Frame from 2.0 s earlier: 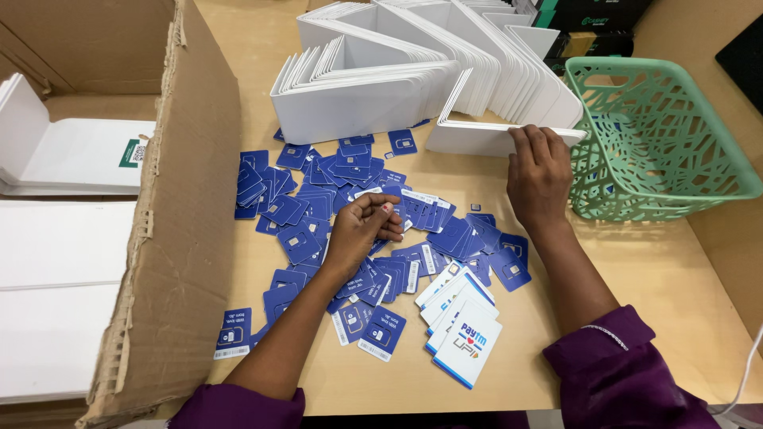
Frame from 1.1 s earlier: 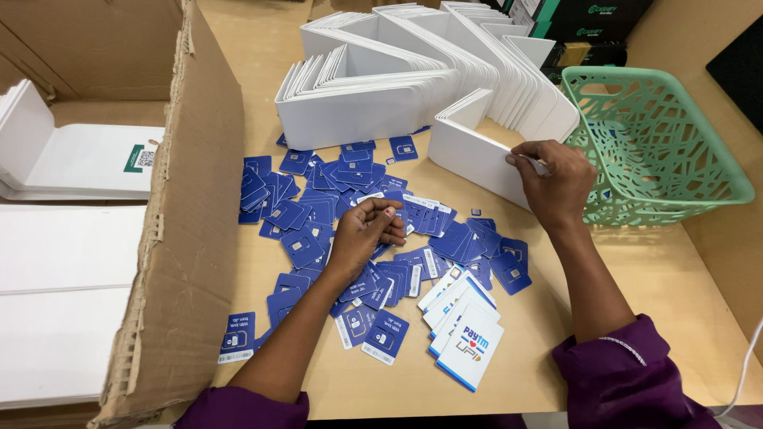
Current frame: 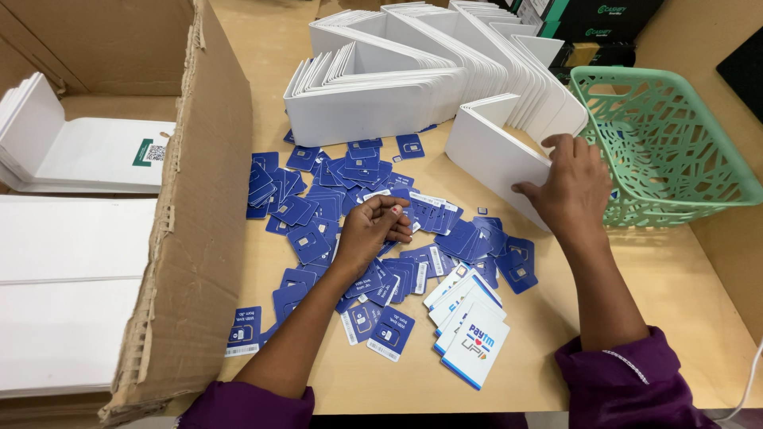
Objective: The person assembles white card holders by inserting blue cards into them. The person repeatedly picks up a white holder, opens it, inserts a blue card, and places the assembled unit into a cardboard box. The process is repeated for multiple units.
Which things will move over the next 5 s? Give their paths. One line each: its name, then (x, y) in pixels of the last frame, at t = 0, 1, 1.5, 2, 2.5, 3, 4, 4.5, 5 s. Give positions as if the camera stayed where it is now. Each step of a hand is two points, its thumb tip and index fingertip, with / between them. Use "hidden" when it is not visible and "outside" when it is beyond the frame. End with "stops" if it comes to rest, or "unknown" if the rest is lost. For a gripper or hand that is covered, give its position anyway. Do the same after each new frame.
small stack of white holders: (498, 162) (492, 167) (493, 177) (493, 168) stops
white QR card holder: hidden (497, 157) (524, 127) (395, 200) (396, 219) (398, 215) hidden hidden hidden
white QR card holder: hidden hidden hidden hidden (499, 153) (515, 114) (408, 211) (410, 210) (400, 226)
white QR card holder: hidden hidden hidden hidden hidden hidden (497, 158) (509, 142) (436, 197)
left hand: (399, 207)/(407, 206) (472, 190)/(448, 164) (497, 200)/(467, 167) (365, 180)/(349, 164) (360, 190)/(343, 173) (358, 181)/(347, 172) (379, 202)/(353, 179) (378, 199)/(356, 178) (384, 188)/(354, 172)
right hand: (525, 180)/(547, 153) (528, 170)/(514, 184) (548, 157)/(552, 147) (433, 234)/(437, 208) (536, 173)/(527, 179) (545, 165)/(546, 154) (542, 174)/(539, 181) (541, 168)/(552, 163) (458, 230)/(454, 218)

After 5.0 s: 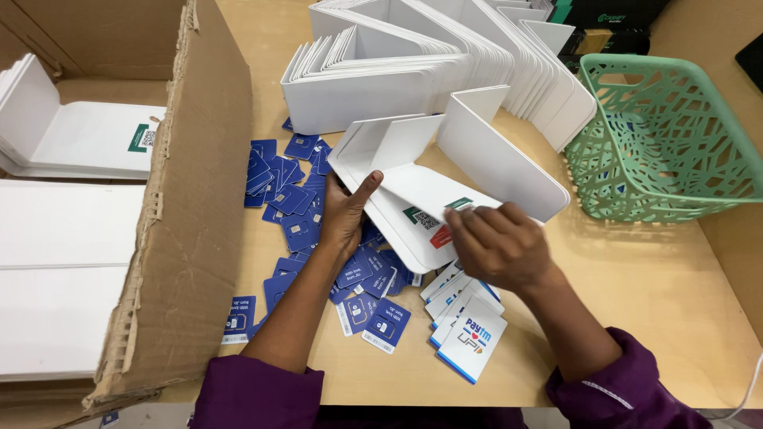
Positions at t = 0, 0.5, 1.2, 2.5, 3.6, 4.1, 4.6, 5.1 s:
bunch of white QR holders: (396, 212) (400, 206) (392, 208) (399, 205) (404, 205) (394, 212) (388, 196) (386, 194)
white QR card holder: (435, 188) (408, 199) (398, 207) hidden hidden hidden hidden hidden
white QR card holder: hidden hidden hidden (533, 106) (411, 201) (400, 215) hidden hidden
white QR card holder: hidden hidden hidden (491, 165) (488, 162) (404, 170) (395, 191) (391, 190)
left hand: (383, 178)/(353, 161) (373, 187)/(355, 166) (361, 181)/(355, 168) (362, 181)/(350, 165) (371, 179)/(346, 164) (355, 164)/(344, 151) (349, 180)/(325, 162) (341, 180)/(320, 163)
right hand: (457, 223)/(453, 210) (444, 228)/(442, 209) (523, 173)/(528, 176) (575, 156)/(579, 151) (527, 180)/(538, 167) (453, 223)/(443, 206) (422, 177)/(413, 156) (396, 109)/(392, 76)

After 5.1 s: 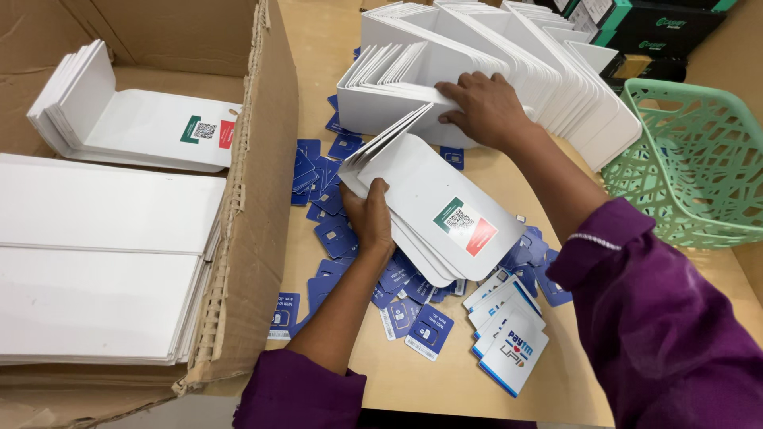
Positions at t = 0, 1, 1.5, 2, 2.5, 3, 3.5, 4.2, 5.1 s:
thick stack of white holders: (417, 95) (575, 179) stops
bunch of white QR holders: (427, 203) (441, 218) (437, 224) (444, 221) (442, 223) (441, 222) (445, 223) stops
white QR card holder: (435, 199) (451, 215) hidden hidden hidden hidden hidden hidden hidden
white QR card holder: hidden (600, 165) (482, 213) (452, 220) (450, 221) (448, 219) hidden hidden hidden
white QR card holder: hidden hidden hidden hidden (589, 171) (558, 174) (456, 218) (457, 219) hidden
white QR card holder: hidden hidden hidden hidden hidden hidden hidden (601, 156) (462, 218)
left hand: (385, 185)/(362, 166) (405, 190)/(391, 169) (400, 179)/(387, 165) (424, 192)/(394, 167) (416, 192)/(391, 170) (405, 186)/(387, 170) (429, 196)/(395, 168) (420, 196)/(391, 169) (430, 194)/(395, 170)
right hand: (443, 119)/(442, 86) (635, 197)/(635, 190) (510, 270)/(505, 256) (519, 245)/(519, 225) (616, 207)/(624, 202) (616, 244)/(623, 239) (500, 265)/(494, 243) (634, 206)/(644, 198) (478, 278)/(474, 253)

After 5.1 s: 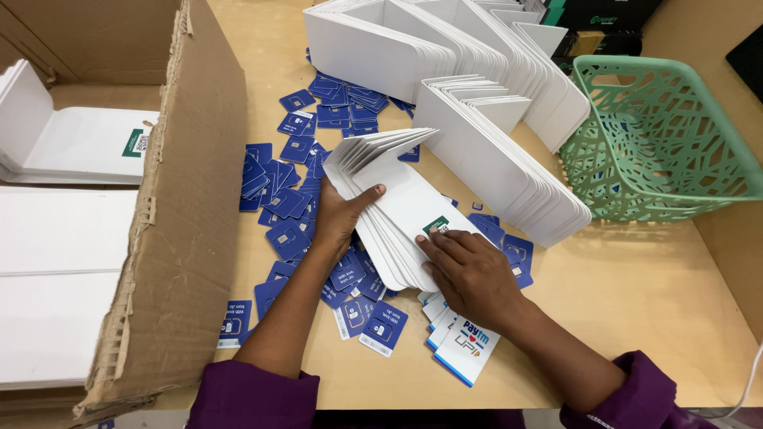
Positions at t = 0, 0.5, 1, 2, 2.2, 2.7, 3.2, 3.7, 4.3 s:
bunch of white QR holders: (399, 212) (407, 214) (405, 213) (407, 213) (407, 210) (406, 213) (403, 214) (401, 196) (436, 178)
white QR card holder: hidden (515, 142) (537, 122) (418, 208) (417, 207) (416, 209) hidden hidden hidden
white QR card holder: hidden hidden hidden hidden (509, 138) (500, 138) (415, 206) (415, 193) (454, 172)
left hand: (380, 187)/(348, 166) (373, 186)/(346, 167) (367, 185)/(345, 168) (375, 190)/(346, 166) (376, 189)/(346, 166) (369, 186)/(344, 166) (379, 189)/(349, 166) (374, 181)/(341, 158) (373, 187)/(338, 148)
right hand: (428, 265)/(422, 241) (566, 182)/(565, 172) (579, 184)/(582, 183) (565, 180)/(562, 167) (560, 177)/(556, 182) (562, 201)/(568, 202) (422, 286)/(421, 249) (475, 217)/(520, 173) (475, 230)/(475, 199)

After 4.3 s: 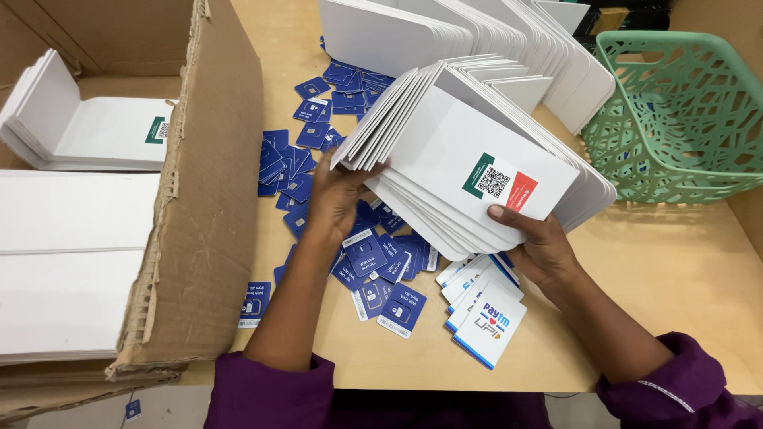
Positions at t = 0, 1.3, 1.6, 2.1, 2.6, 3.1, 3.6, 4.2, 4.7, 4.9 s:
bunch of white QR holders: (453, 161) (429, 196) (430, 201) (430, 192) (423, 191) (426, 195) (427, 184) (349, 110) (123, 54) (131, 75)
left hand: (389, 170)/(355, 131) (388, 247)/(327, 124) (376, 252)/(341, 161) (360, 230)/(352, 179) (368, 227)/(337, 182) (359, 235)/(329, 199) (358, 228)/(338, 207) (162, 180)/(113, 173) (35, 85)/(22, 86) (45, 90)/(41, 86)
right hand: (492, 213)/(492, 183) (474, 243)/(479, 216) (477, 250)/(483, 227) (474, 243)/(480, 218) (470, 251)/(473, 213) (473, 246)/(479, 216) (471, 239)/(480, 211) (411, 216)/(426, 142) (139, 61)/(167, 11) (167, 86)/(188, 37)

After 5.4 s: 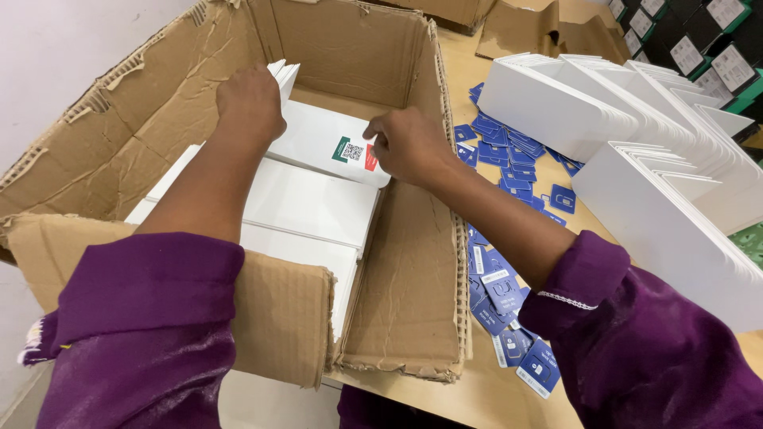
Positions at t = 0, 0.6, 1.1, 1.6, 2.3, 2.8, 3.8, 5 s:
bunch of white QR holders: (320, 136) (355, 145) stops
white QR card holder: hidden hidden hidden (682, 232) (575, 263) (537, 282) (541, 267) hidden
white QR card holder: hidden hidden hidden hidden hidden (694, 229) (703, 238) (566, 269)
left hand: (270, 121)/(254, 83) (359, 113)/(343, 104) (593, 291)/(577, 278) (552, 256)/(555, 250) (549, 242)/(524, 223) (509, 217)/(506, 213) (502, 211)/(494, 205) (519, 220)/(497, 209)
right hand: (382, 149)/(372, 138) (486, 224)/(483, 216) (735, 251)/(723, 245) (722, 278)/(714, 268) (588, 327)/(587, 305) (733, 269)/(734, 259) (740, 314)/(723, 308) (589, 350)/(583, 321)

